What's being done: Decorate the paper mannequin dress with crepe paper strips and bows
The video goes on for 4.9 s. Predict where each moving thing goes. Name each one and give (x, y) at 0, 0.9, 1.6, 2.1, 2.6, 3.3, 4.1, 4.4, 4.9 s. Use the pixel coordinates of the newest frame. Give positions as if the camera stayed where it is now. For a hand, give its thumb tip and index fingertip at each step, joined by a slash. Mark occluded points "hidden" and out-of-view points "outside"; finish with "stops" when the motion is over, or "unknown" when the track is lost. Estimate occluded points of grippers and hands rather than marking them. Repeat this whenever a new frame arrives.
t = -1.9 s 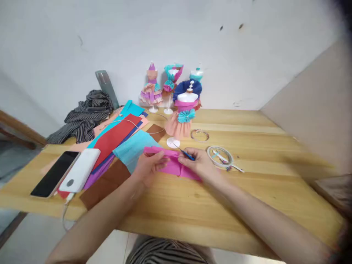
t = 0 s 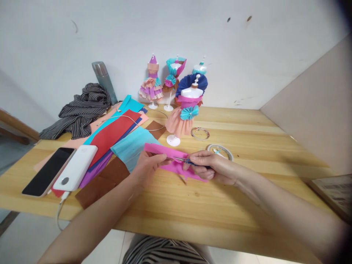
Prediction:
left hand: (169, 155)/(167, 153) (171, 158)/(172, 154) (171, 156)/(171, 153) (172, 159)/(173, 155) (174, 161)/(176, 155) (176, 161)/(179, 156) (176, 161)/(178, 157) (176, 161)/(178, 156) (175, 161)/(174, 161)
right hand: (189, 160)/(194, 168) (188, 162)/(192, 168) (188, 162)/(190, 169) (193, 164)/(195, 172) (191, 163)/(188, 172) stops

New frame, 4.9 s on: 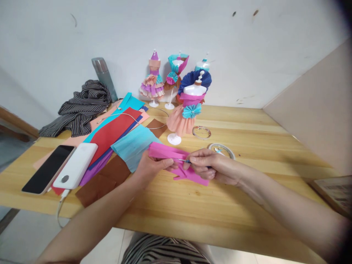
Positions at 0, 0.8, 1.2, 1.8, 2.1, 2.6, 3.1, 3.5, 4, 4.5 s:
blue-handled thread snips: (184, 161) (182, 159) (182, 160) (182, 157) (192, 154) (182, 152) (179, 152) (186, 147) (185, 151) (184, 151)
left hand: (177, 160)/(176, 160) (176, 158)/(175, 161) (177, 159)/(176, 161) (176, 161)/(177, 159) (175, 157)/(176, 159) (174, 156)/(175, 151) (168, 149)/(167, 153) (167, 148)/(166, 151) (165, 147)/(167, 151) (166, 147)/(169, 151)
right hand: (189, 161)/(189, 169) (186, 158)/(187, 167) (186, 159)/(187, 168) (186, 158)/(186, 166) (196, 153)/(197, 162) (173, 159)/(173, 156) (173, 155)/(176, 157) (186, 150)/(181, 146) (191, 154)/(184, 147) (190, 154)/(183, 148)

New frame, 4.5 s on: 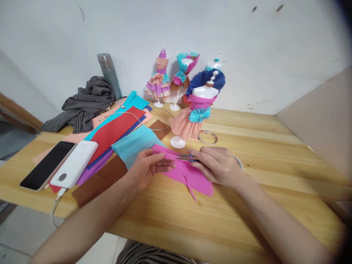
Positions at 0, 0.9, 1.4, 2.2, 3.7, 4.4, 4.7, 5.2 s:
blue-handled thread snips: (188, 158) (184, 158) (183, 159) (182, 160) (180, 162) (180, 163) stops
thin magenta crepe paper strip: (186, 181) (185, 184) (182, 184) (181, 184) (180, 185) (180, 185) (179, 185) (177, 187)
left hand: (168, 153)/(172, 157) (170, 155)/(172, 159) (171, 155)/(172, 159) (171, 156)/(172, 161) (168, 153)/(172, 161) (169, 153)/(170, 163) (169, 154)/(171, 162) (171, 156)/(176, 162)
right hand: (195, 162)/(187, 154) (189, 161)/(184, 153) (188, 163)/(185, 156) (188, 162)/(185, 158) (184, 165)/(183, 159) (185, 165)/(182, 160) stops

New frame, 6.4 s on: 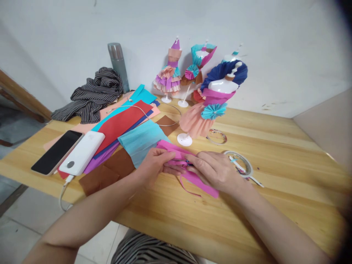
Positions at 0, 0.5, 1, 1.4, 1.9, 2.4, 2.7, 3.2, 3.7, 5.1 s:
blue-handled thread snips: (185, 163) (183, 164) (182, 164) (180, 165) (180, 165) (209, 152) (205, 163) (274, 152) (314, 143) (285, 147)
magenta crepe paper sheet: (189, 172) (185, 173) (184, 174) (185, 174) (187, 174) (205, 180) hidden hidden (207, 178) (110, 161)
thin magenta crepe paper strip: (182, 185) (183, 184) (183, 185) (185, 185) (186, 185) (184, 184) (188, 195) (222, 152) (262, 143) (254, 156)
left hand: (181, 153)/(183, 162) (182, 154)/(181, 165) (181, 155)/(181, 166) (183, 155)/(182, 166) (183, 155)/(183, 165) (173, 142)/(176, 163) (174, 140)/(178, 173) (192, 143)/(187, 152) (177, 163)/(182, 160) (264, 155)/(240, 164)
right hand: (191, 164)/(186, 158) (189, 164)/(185, 161) (189, 165)/(184, 161) (188, 166)/(183, 161) (188, 165)/(185, 162) (195, 158)/(193, 150) (196, 176)/(185, 169) (254, 176)/(235, 166) (288, 160)/(264, 154) (269, 168)/(251, 166)

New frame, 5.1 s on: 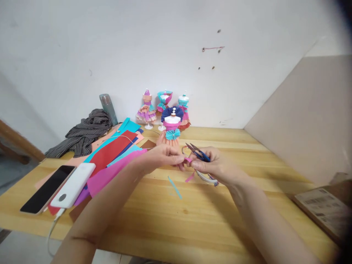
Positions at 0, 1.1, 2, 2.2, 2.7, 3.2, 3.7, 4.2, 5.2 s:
blue-handled thread snips: (198, 153) (191, 148) (198, 142) (200, 140) (198, 143) (188, 145) (191, 145) (190, 148) (198, 117)
thin magenta crepe paper strip: (188, 161) (179, 158) (174, 154) (178, 150) (171, 150) (164, 142) (168, 150) (173, 155) (174, 126)
left hand: (189, 159)/(187, 168) (177, 160)/(173, 164) (170, 163)/(167, 167) (173, 160)/(168, 165) (167, 143)/(165, 149) (164, 132)/(168, 134) (169, 136)/(172, 141) (165, 154)/(160, 157) (165, 128)/(165, 133)
right hand: (190, 165)/(191, 167) (186, 152)/(178, 157) (188, 151)/(188, 151) (190, 148)/(189, 148) (187, 150)/(186, 151) (191, 141)/(178, 148) (177, 149)/(178, 153) (179, 155)/(172, 160) (184, 123)/(185, 126)

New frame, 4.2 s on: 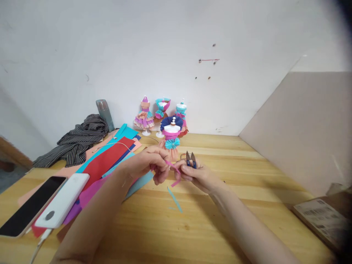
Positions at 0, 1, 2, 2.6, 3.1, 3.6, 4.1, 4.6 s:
blue-handled thread snips: (191, 161) (198, 127) (196, 132) (194, 133) (194, 134) (196, 133) (190, 135) (191, 135)
thin magenta crepe paper strip: (174, 168) (174, 136) stops
left hand: (166, 167)/(161, 171) (165, 137)/(165, 142) (163, 139)/(163, 143) (161, 138)/(162, 141) (162, 141)/(162, 144) (163, 141)/(164, 144) (164, 142)/(165, 143) (161, 138)/(158, 145)
right hand: (181, 168)/(172, 172) (184, 133)/(185, 135) (184, 135)/(182, 135) (182, 136)/(181, 137) (181, 137)/(181, 139) (183, 135)/(183, 136) (182, 137)/(182, 139) (181, 138)/(181, 138)

